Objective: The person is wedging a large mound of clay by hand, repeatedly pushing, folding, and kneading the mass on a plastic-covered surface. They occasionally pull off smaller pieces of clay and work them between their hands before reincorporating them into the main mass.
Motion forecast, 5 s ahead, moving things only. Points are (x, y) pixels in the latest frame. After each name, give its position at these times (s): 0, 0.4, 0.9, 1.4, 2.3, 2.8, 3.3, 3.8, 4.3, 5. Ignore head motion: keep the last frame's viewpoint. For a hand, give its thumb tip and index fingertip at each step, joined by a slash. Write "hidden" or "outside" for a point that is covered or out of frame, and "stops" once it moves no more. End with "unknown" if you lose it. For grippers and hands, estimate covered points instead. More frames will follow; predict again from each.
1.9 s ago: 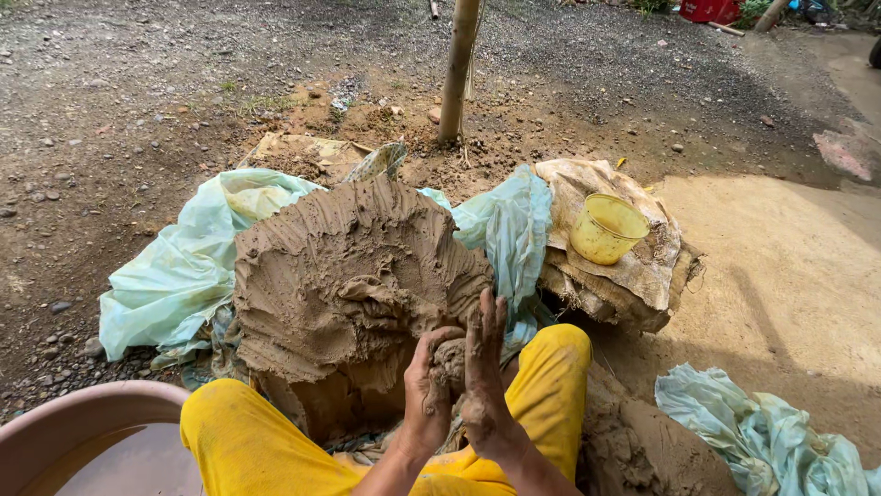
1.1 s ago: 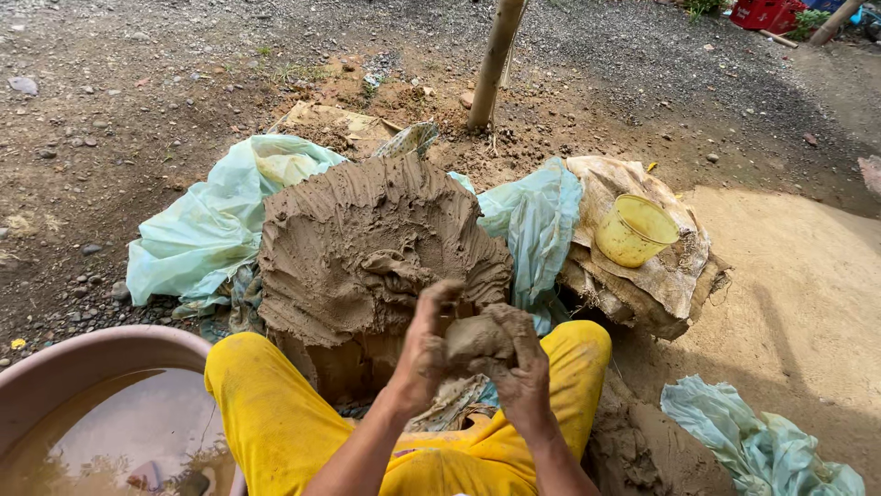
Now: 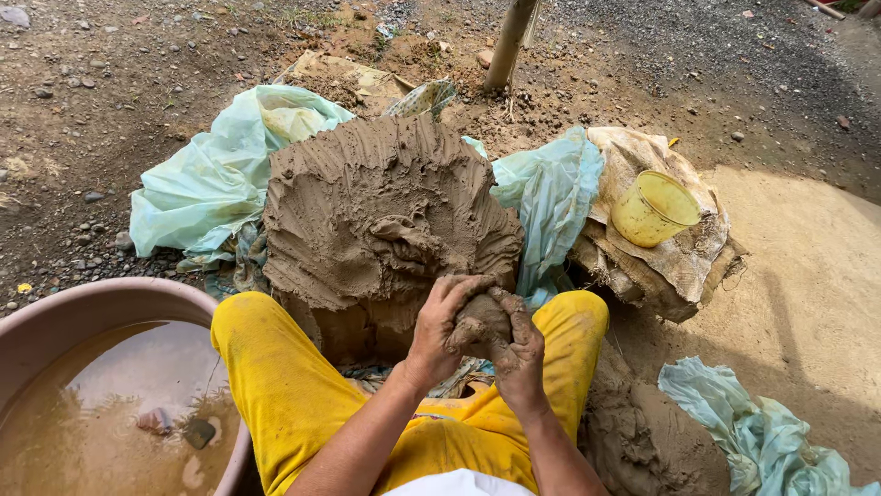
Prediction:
small lump of wet clay: (480, 322) (464, 312) (499, 305) (495, 306) (508, 299) (479, 307) (466, 298) (484, 292) (480, 295) hidden
left hand: (480, 317)/(469, 268) (459, 296)/(455, 297) (454, 292)/(478, 293) (494, 310)/(493, 281) (481, 338)/(477, 291) (458, 271)/(455, 262) (457, 276)/(457, 270) (497, 324)/(464, 252) (480, 281)/(466, 266) (382, 278)/(391, 257)
right hand: (484, 328)/(495, 295) (469, 340)/(516, 274) (524, 318)/(532, 291) (499, 320)/(508, 294) (528, 318)/(523, 291) (521, 312)/(500, 286) (497, 309)/(488, 284) (511, 307)/(499, 287) (503, 310)/(503, 287) outside

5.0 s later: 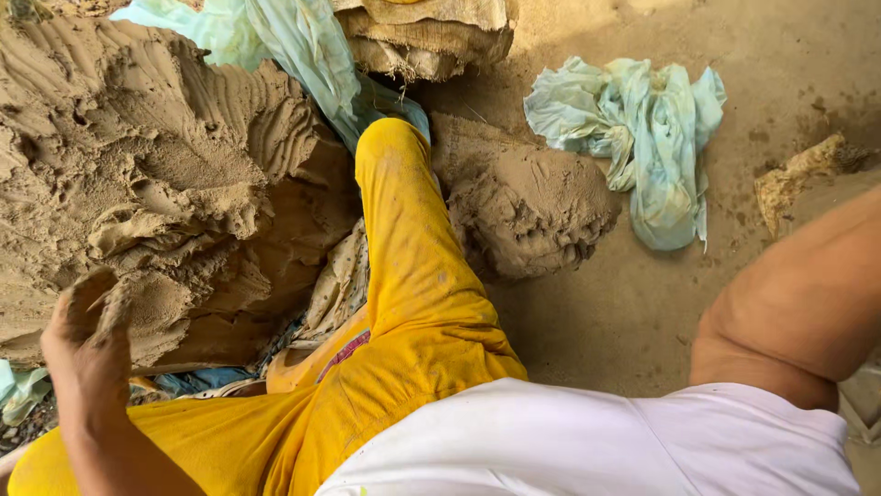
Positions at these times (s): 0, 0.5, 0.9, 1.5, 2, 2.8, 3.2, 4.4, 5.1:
larger lump of wet clay: hidden hidden hidden (132, 215) (178, 204) (211, 295) (199, 366) (204, 343) (224, 321)
left hand: (123, 305)/(104, 273) (175, 290)/(154, 255) (110, 282)/(28, 249) (137, 255)/(68, 226) (164, 214)/(154, 171) (155, 320)/(146, 292) (158, 326)/(173, 307) (123, 331)/(124, 330) (197, 331)/(169, 307)
right hand: (768, 35)/outside (553, 198)/(542, 179) (356, 129)/(347, 79) (206, 219)/(170, 155) (199, 213)/(217, 191) (223, 297)/(217, 271) (196, 416)/(65, 337) (248, 350)/(184, 224) (249, 308)/(195, 268)

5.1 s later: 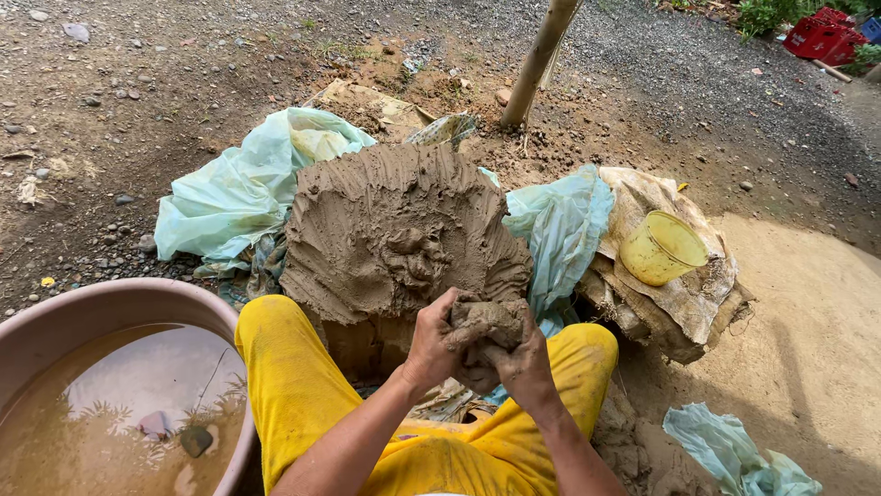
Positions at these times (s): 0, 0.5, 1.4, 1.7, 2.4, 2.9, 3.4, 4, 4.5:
larger lump of wet clay: (485, 333) (490, 317) (475, 311) (439, 252) (427, 264) (424, 253) (428, 257) (437, 247) (430, 248)
left hand: (490, 325)/(479, 304) (461, 298)/(464, 285) (463, 312)/(463, 304) (427, 251)/(429, 237) (422, 256)/(424, 249) (408, 256)/(420, 263) (412, 251)/(416, 253) (452, 275)/(417, 233) (442, 274)/(418, 237)
right hand: (488, 341)/(496, 300) (490, 339)/(513, 298) (499, 319)/(494, 291) (450, 268)/(461, 248) (442, 268)/(441, 258) (445, 267)/(430, 255) (449, 286)/(435, 267) (455, 377)/(456, 364) (504, 215)/(506, 195)

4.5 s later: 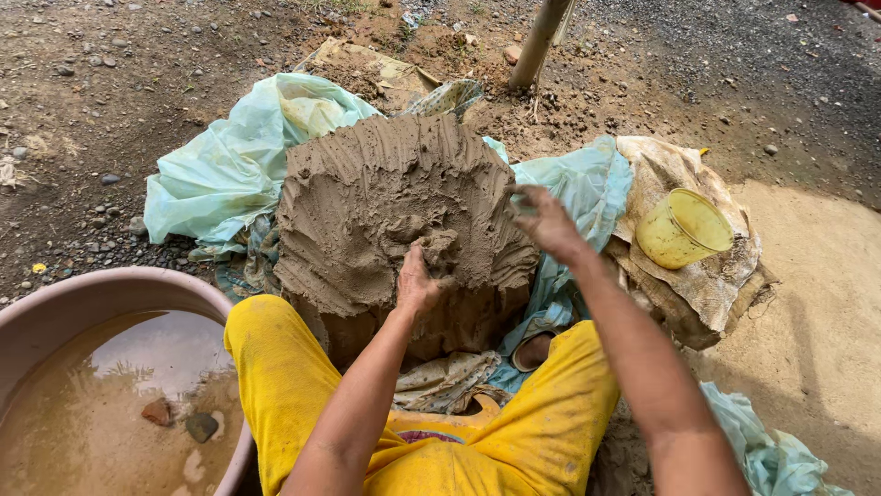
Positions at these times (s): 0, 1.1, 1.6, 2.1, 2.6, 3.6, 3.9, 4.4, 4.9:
larger lump of wet clay: (431, 248) (442, 275) (462, 291) (459, 296) (452, 297) (441, 299) (459, 300) (472, 301) (421, 262)
left hand: (444, 276)/(418, 237) (422, 273)/(415, 255) (438, 300)/(421, 257) (466, 314)/(461, 292) (426, 288)/(426, 272) (418, 286)/(427, 276) (426, 283)/(433, 276) (455, 308)/(456, 308) (407, 245)/(416, 247)
right hand: (510, 218)/(513, 195) (461, 314)/(490, 259) (477, 311)/(494, 276) (483, 308)/(503, 276) (450, 344)/(493, 289) (529, 316)/(565, 236) (469, 334)/(482, 282) (510, 289)/(515, 274) (464, 274)/(478, 249)

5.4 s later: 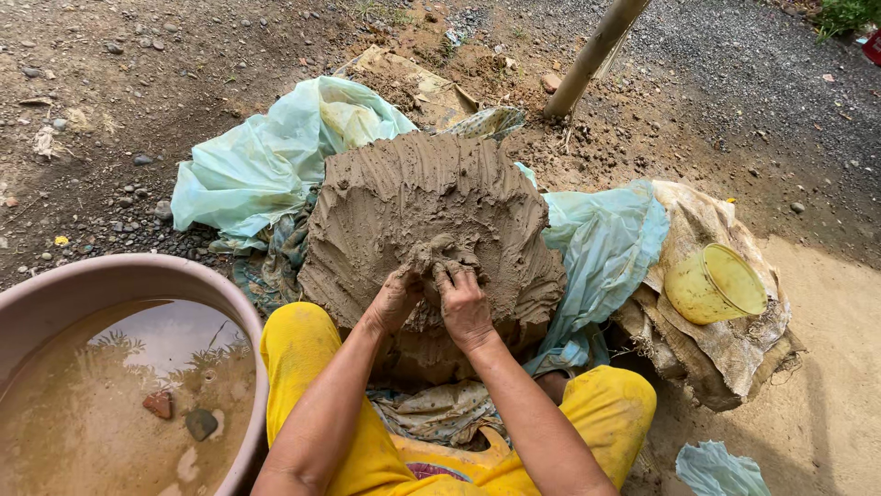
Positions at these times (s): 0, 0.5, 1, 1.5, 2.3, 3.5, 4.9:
left hand: (412, 269)/(428, 271) (420, 264)/(438, 277) (449, 283)/(425, 224) (419, 249)/(428, 233) (438, 247)/(431, 241) (420, 252)/(435, 234) (439, 254)/(434, 237)
right hand: (457, 287)/(443, 267) (458, 333)/(466, 300) (537, 325)/(537, 305) (485, 272)/(492, 246) (449, 297)/(474, 249) (471, 259)/(489, 246) (471, 269)/(485, 248)

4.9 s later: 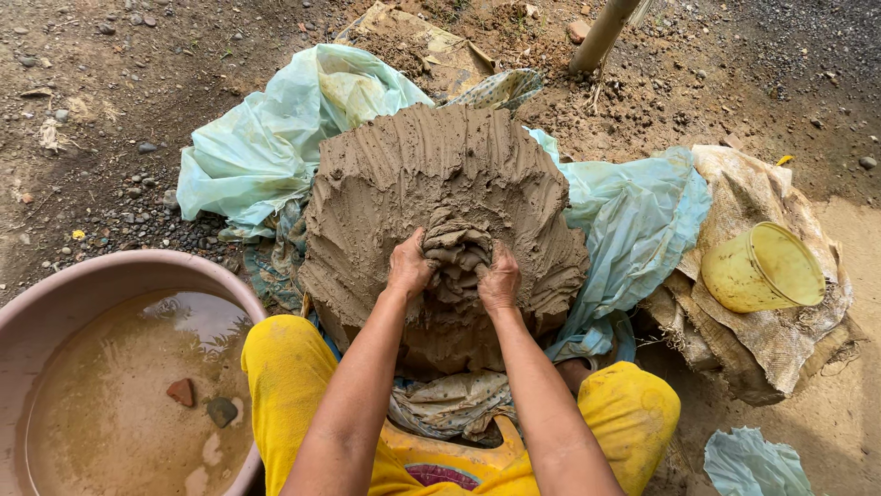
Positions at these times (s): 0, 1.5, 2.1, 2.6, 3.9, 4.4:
larger lump of wet clay: (456, 258) (515, 279) (503, 289) (465, 260) (461, 248) (463, 227)
left hand: (439, 253)/(434, 233) (489, 314)/(476, 260) (464, 287)/(478, 231) (465, 290)/(446, 213) (422, 243)/(443, 218) (428, 222)/(440, 210)
right hand: (476, 265)/(492, 241) (531, 318)/(552, 292) (526, 316)/(523, 295) (476, 267)/(492, 228) (467, 264)/(486, 213) (486, 239)/(488, 216)

